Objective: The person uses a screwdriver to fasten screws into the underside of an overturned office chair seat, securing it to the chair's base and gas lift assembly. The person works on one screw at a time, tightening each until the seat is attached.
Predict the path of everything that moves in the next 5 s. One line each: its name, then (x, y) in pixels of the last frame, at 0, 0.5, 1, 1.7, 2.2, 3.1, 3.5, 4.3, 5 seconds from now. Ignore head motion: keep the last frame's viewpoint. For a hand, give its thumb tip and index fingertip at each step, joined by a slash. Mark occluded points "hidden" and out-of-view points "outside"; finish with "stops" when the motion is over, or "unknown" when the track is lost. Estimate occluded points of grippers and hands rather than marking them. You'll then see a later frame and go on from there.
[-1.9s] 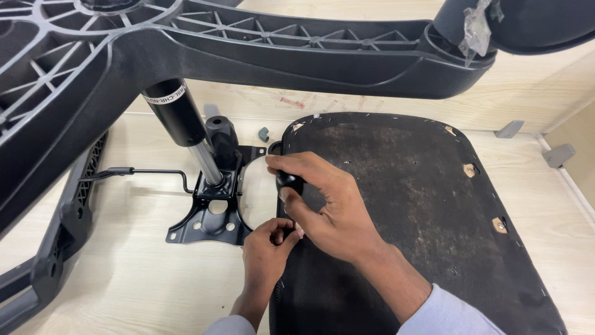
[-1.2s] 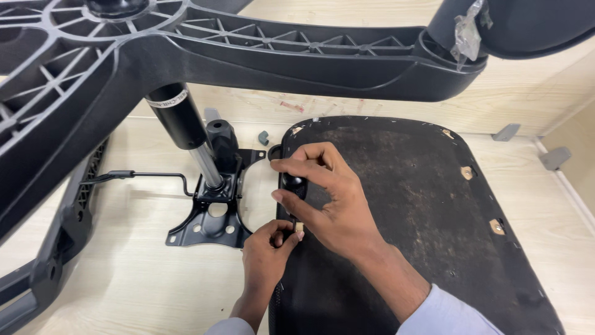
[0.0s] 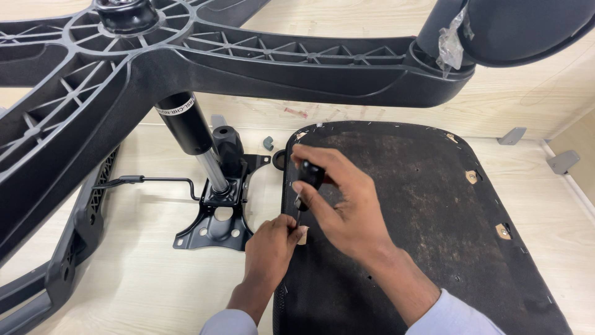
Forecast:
black-handled screwdriver: (306, 189) (313, 186) (306, 212) (314, 216) (317, 215) (331, 145) (322, 146) (312, 139) (306, 140)
long metal screw: hidden (265, 228) (218, 231) (254, 237) (266, 243) stops
left hand: (307, 227)/(292, 232) (264, 214)/(263, 212) (234, 225)/(229, 214) (262, 239)/(261, 230) (266, 246)/(266, 237) (296, 186)/(285, 152) (298, 190)/(289, 157) (299, 193)/(289, 162) (300, 192)/(290, 163)
right hand: (297, 188)/(295, 151) (332, 165)/(344, 138) (333, 190)/(340, 175) (344, 197)/(351, 187) (345, 197)/(353, 188) (341, 129)/(350, 111) (322, 132)/(332, 114) (305, 119)/(316, 126) (302, 117)/(305, 108)

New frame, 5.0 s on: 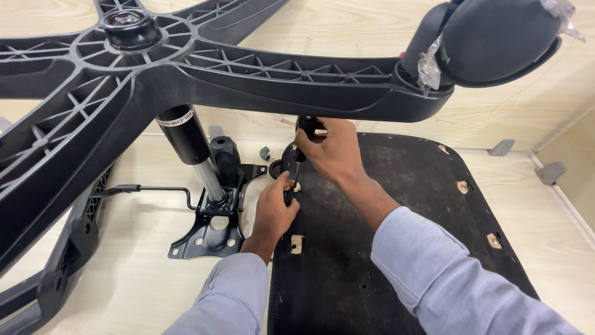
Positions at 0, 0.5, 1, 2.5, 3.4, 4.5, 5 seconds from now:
black-handled screwdriver: (301, 152) (304, 151) (309, 152) (322, 154) (316, 157) (310, 157) (307, 155)
left hand: (295, 202)/(286, 174) (294, 203)/(285, 175) (296, 172)/(287, 141) (269, 105)/(275, 99) (273, 107)/(272, 86) (290, 200)/(292, 163) (290, 210)/(291, 176)
right hand: (297, 129)/(300, 121) (301, 131)/(310, 126) (309, 132)/(318, 133) (325, 139)/(332, 116) (315, 143)/(323, 116) (308, 144)/(311, 112) (297, 139)/(307, 111)

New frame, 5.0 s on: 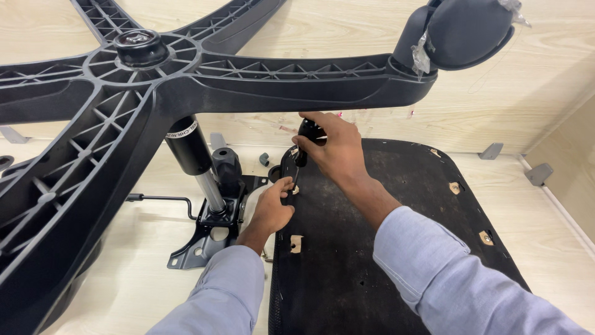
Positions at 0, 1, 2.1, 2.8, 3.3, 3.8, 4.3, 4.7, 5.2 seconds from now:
black-handled screwdriver: (303, 154) (298, 151) (298, 153) (296, 154) (293, 147) (293, 148) (291, 152) (297, 151) (290, 143)
left hand: (288, 210)/(288, 178) (290, 210)/(287, 180) (294, 197)/(291, 173) (295, 177)/(296, 170) (297, 152)/(297, 123) (294, 158)/(293, 145) (305, 162)/(287, 148) (302, 194)/(294, 178) (295, 199)/(292, 186)
right hand: (294, 139)/(302, 113) (290, 132)/(291, 110) (291, 138)/(297, 120) (295, 142)/(290, 123) (286, 137)/(290, 126) (290, 138)/(292, 124) (282, 139)/(283, 123) (290, 136)/(288, 115) (281, 138)/(280, 113)

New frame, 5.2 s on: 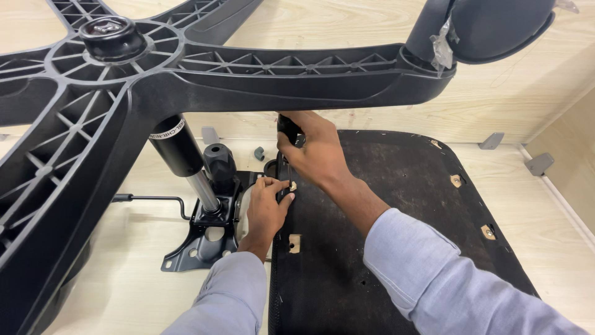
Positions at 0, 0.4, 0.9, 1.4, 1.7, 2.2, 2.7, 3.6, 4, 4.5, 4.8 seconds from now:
right hand: (278, 136)/(277, 109) (275, 135)/(269, 110) (269, 131)/(270, 112) (266, 139)/(271, 117) (270, 132)/(268, 111) (267, 136)/(268, 113) (272, 138)/(268, 112) (278, 136)/(275, 111) (274, 134)/(278, 115) (278, 135)/(279, 115) (274, 138)/(275, 116)

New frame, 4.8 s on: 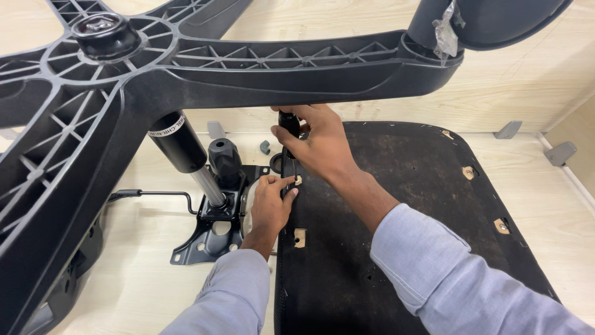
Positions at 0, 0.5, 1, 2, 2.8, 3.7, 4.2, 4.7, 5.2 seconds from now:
right hand: (275, 130)/(276, 107) (285, 124)/(281, 105) (285, 124)/(284, 102) (269, 133)/(266, 113) (289, 128)/(284, 103) (280, 121)/(280, 103) (284, 120)/(288, 103) (284, 124)/(288, 110) (284, 120)/(289, 109)

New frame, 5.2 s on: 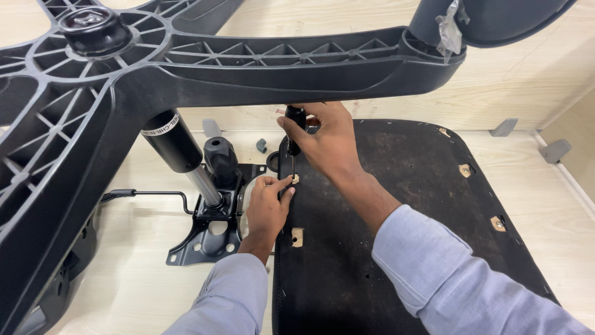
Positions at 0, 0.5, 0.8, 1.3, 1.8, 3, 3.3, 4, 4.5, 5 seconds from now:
right hand: (283, 120)/(288, 109) (283, 116)/(285, 106) (286, 119)/(290, 108) (282, 123)/(287, 106) (282, 123)/(283, 106) (286, 122)/(290, 106) (289, 117)/(289, 102) (295, 117)/(296, 108) (294, 120)/(298, 110) (291, 120)/(295, 110)

